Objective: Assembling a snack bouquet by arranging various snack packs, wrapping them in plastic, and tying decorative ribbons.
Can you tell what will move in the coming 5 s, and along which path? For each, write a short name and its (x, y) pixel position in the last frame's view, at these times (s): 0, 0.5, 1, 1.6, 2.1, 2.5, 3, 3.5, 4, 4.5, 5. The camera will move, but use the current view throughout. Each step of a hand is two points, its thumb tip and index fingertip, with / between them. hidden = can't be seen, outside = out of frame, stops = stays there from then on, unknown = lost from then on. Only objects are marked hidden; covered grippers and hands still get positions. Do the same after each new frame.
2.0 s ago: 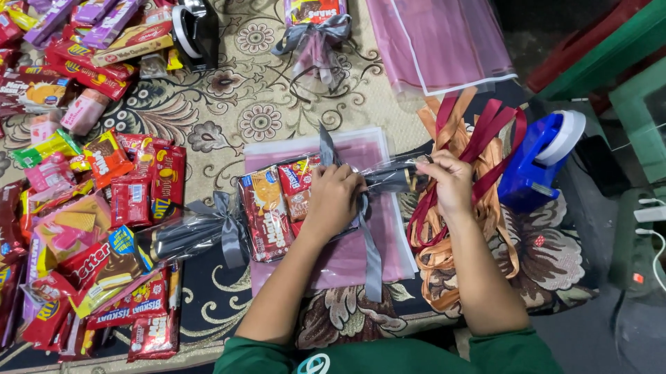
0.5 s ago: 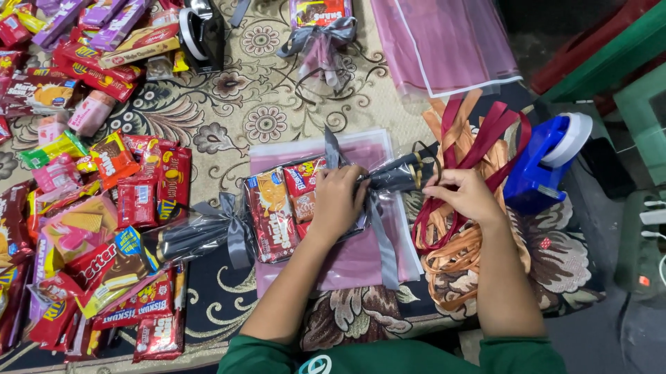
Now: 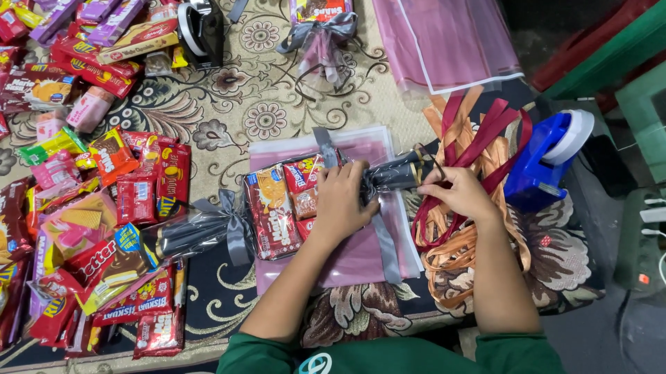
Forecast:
grey satin ribbon: (371, 203) (371, 203) (370, 194) (362, 184) (363, 172) (361, 179) (361, 180) (363, 182) stops
left hand: (375, 202)/(367, 169) (371, 203)/(364, 172) (364, 187)/(367, 171) (357, 178)/(366, 168) (358, 161)/(363, 160) (358, 153)/(358, 152) (355, 143)/(354, 144) (352, 141)/(348, 142) (347, 161)/(354, 155) (352, 169)/(357, 159) (330, 155)/(339, 153)
right hand: (421, 191)/(422, 188) (442, 176)/(457, 161) (380, 203)/(376, 189) (368, 181)/(367, 182) (368, 170)/(369, 170) (367, 203)/(368, 204) (375, 216)/(374, 215) (375, 206)/(377, 193) (378, 204)/(380, 197) (383, 194)/(376, 199) (373, 207)/(372, 205)

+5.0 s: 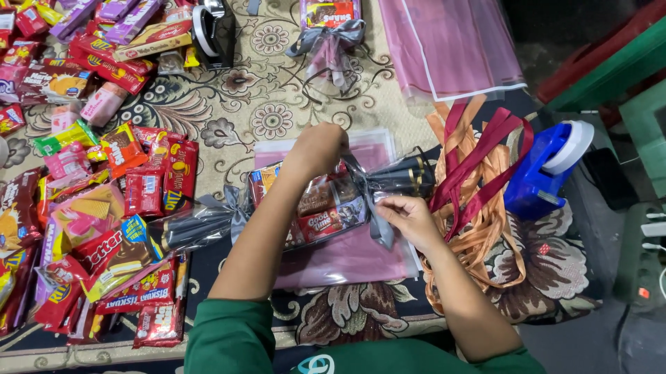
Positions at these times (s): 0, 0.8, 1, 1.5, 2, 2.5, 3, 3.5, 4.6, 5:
left hand: (333, 156)/(342, 153) (332, 158)/(338, 133) (346, 165)/(358, 150) (349, 158)/(360, 156) (349, 151)/(353, 151) (367, 157)/(371, 161) (369, 162)/(375, 158) (363, 163)/(374, 159) (365, 169)/(372, 160) (374, 193)/(385, 171)
right hand: (373, 207)/(372, 205) (372, 210)/(371, 205) (373, 210)/(372, 205) (374, 212)/(374, 207) (374, 212)/(373, 207) (377, 210)/(374, 206) (371, 207)/(374, 200) (375, 203)/(379, 195) (388, 189)/(379, 199) (394, 184)/(393, 201)

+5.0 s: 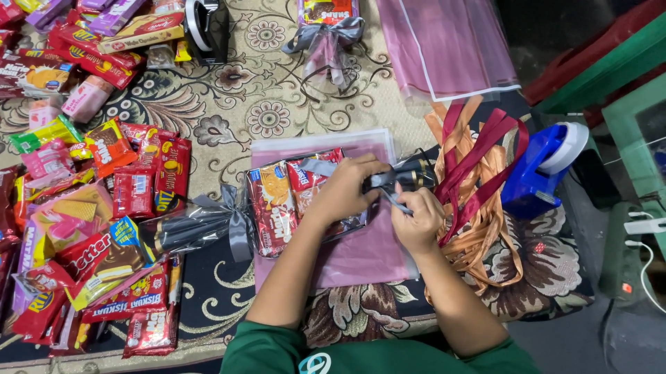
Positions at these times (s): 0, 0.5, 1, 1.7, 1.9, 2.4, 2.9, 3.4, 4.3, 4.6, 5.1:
left hand: (378, 194)/(390, 172) (370, 187)/(383, 163) (370, 191)/(384, 162) (368, 187)/(380, 162) (367, 187)/(381, 163) (367, 189)/(385, 163) (369, 159)/(380, 156) (378, 189)/(390, 184) (366, 186)/(382, 149) (364, 183)/(382, 148) (370, 177)/(386, 153)
right hand: (399, 185)/(398, 202) (392, 193)/(392, 194) (383, 197)/(385, 191) (378, 197)/(386, 190) (377, 193)/(387, 180) (374, 193)/(389, 176) (383, 192)/(385, 187) (380, 191)/(381, 190) (364, 196)/(376, 183) (372, 189)/(374, 181) (376, 190)/(370, 182)

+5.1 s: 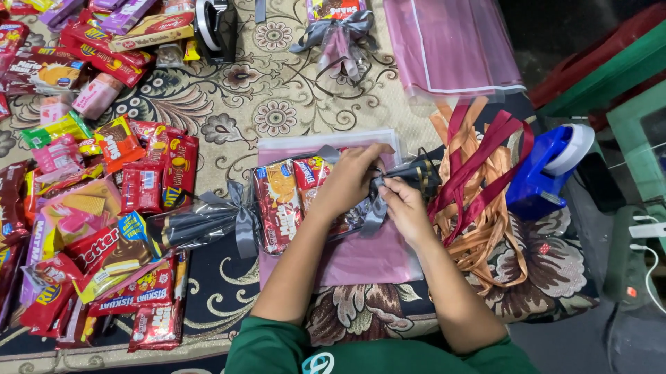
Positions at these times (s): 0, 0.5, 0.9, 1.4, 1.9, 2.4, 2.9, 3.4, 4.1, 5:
left hand: (375, 175)/(392, 151) (379, 175)/(376, 176) (378, 176)/(380, 176) (373, 173)/(375, 173) (375, 171)/(376, 170) (377, 166)/(376, 168) (378, 167)/(374, 167) (378, 168)/(376, 167) (374, 154)/(370, 155) (376, 146)/(375, 142)
right hand: (382, 188)/(375, 181) (389, 184)/(382, 176) (388, 186)/(384, 178) (401, 188)/(402, 183) (386, 200)/(396, 187) (389, 196)/(392, 192) (380, 197)/(392, 186) (394, 189)/(384, 187) (383, 198)/(379, 199) (380, 212)/(398, 200)

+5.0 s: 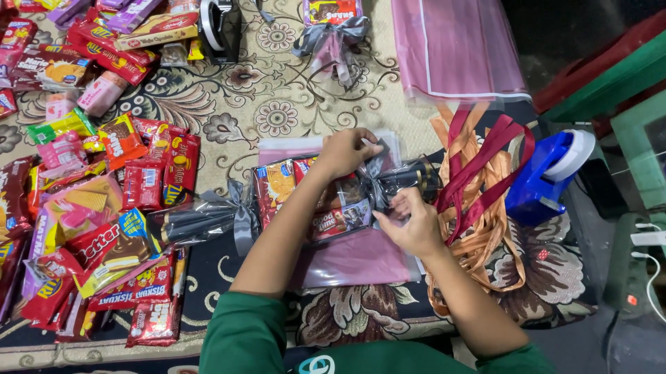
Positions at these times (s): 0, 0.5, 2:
left hand: (376, 149)/(375, 144) (376, 152)/(379, 139) (380, 157)/(365, 165)
right hand: (378, 215)/(397, 203) (383, 219)/(393, 205) (386, 199)/(380, 192)

